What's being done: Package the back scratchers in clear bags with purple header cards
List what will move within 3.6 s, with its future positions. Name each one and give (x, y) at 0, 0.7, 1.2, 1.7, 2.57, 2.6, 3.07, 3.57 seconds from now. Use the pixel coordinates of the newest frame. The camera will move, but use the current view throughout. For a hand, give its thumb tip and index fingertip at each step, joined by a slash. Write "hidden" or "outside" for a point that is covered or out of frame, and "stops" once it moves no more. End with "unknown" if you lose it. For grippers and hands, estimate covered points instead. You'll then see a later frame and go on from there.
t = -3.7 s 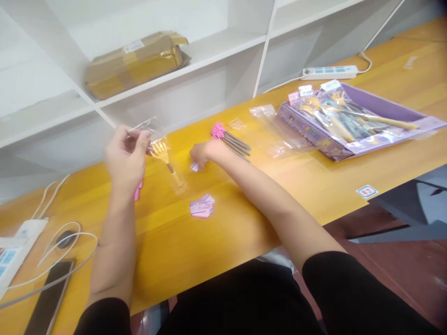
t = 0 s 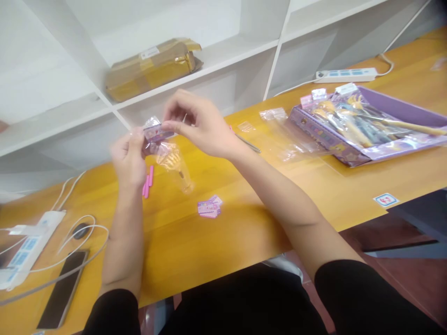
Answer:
yellow back scratcher in clear bag: (171, 160) (175, 164) (176, 166) (174, 170) (179, 168) stops
purple header card: (158, 134) (157, 139) (161, 141) (162, 155) (167, 145) (167, 143) (161, 143) (162, 144)
left hand: (141, 124)/(153, 137) (139, 124)/(148, 146) (142, 125)/(146, 151) (142, 124)/(160, 145) (184, 152)/(176, 140) (183, 152)/(175, 142) (177, 150)/(173, 144) (179, 153)/(176, 142)
right hand: (161, 125)/(166, 124) (168, 129)/(162, 131) (172, 123)/(162, 133) (166, 137)/(160, 143) (167, 128)/(165, 132) (166, 130)/(164, 134) (169, 143)/(176, 147) (166, 141)/(173, 138)

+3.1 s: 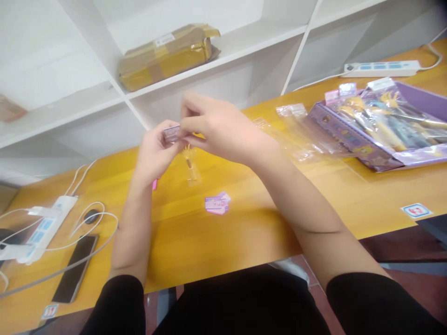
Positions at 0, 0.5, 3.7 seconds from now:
yellow back scratcher in clear bag: (189, 161) (190, 161) (378, 107)
right hand: (182, 134)/(188, 139) (179, 132)/(186, 129) (366, 123)/(381, 118)

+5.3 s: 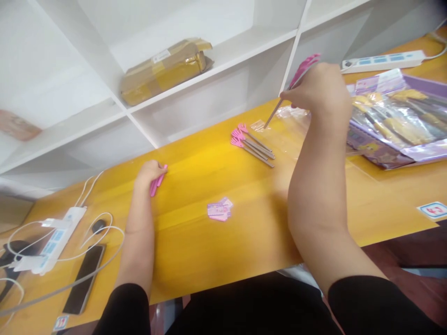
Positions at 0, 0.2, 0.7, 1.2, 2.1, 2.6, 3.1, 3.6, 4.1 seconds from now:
pink telescopic back scratcher: (288, 91) (292, 62) (215, 73) (224, 64) (211, 75) (195, 97) (191, 111) (187, 131) (184, 134)
pink handle grip: (162, 175) (169, 164) (175, 144) (155, 141) (147, 154) (133, 153) (135, 158) (154, 159) (153, 160)
left hand: (169, 169)/(165, 167) (169, 157)/(166, 161) (177, 150)/(183, 138) (165, 143)/(166, 135) (162, 146)/(161, 138) (150, 148)/(145, 137) (152, 151)/(152, 146) (166, 152)/(166, 153) (168, 153)/(165, 154)
right hand: (289, 95)/(292, 100) (289, 72)/(283, 81) (185, 45)/(198, 91) (204, 9)/(211, 72) (195, 3)/(199, 86) (222, 60)/(217, 64) (219, 69)/(224, 97) (207, 99)/(217, 120) (199, 98)/(211, 121)

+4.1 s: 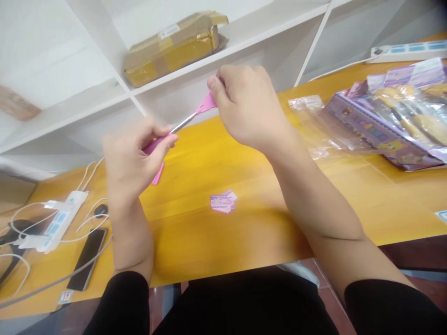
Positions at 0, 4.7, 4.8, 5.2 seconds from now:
pink telescopic back scratcher: (192, 116) (215, 67) (204, 74) (179, 102)
pink handle grip: (156, 143) (102, 118) (121, 117) (145, 120)
left hand: (173, 137)/(170, 137) (127, 111)/(121, 116) (148, 111)/(142, 116) (162, 114)/(155, 122)

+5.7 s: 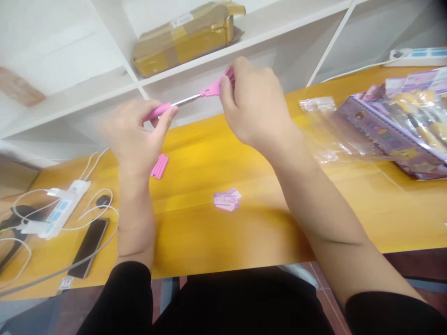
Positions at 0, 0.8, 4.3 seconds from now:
pink telescopic back scratcher: (194, 97) (187, 97) (224, 61)
pink handle grip: (159, 111) (146, 111) (134, 109)
left hand: (175, 108)/(167, 114) (166, 106)/(160, 111) (151, 98)/(146, 113)

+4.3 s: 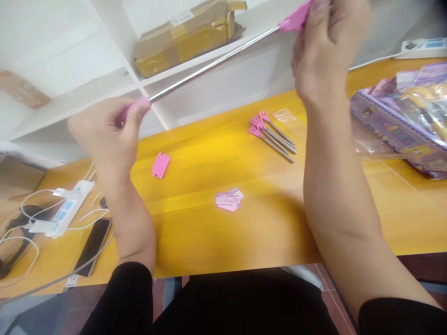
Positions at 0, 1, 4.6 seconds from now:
pink telescopic back scratcher: (223, 58) (199, 89) (218, 69)
pink handle grip: (133, 110) (163, 115) (130, 108)
left hand: (149, 98)/(146, 113) (178, 105)/(175, 120) (146, 103)/(146, 108)

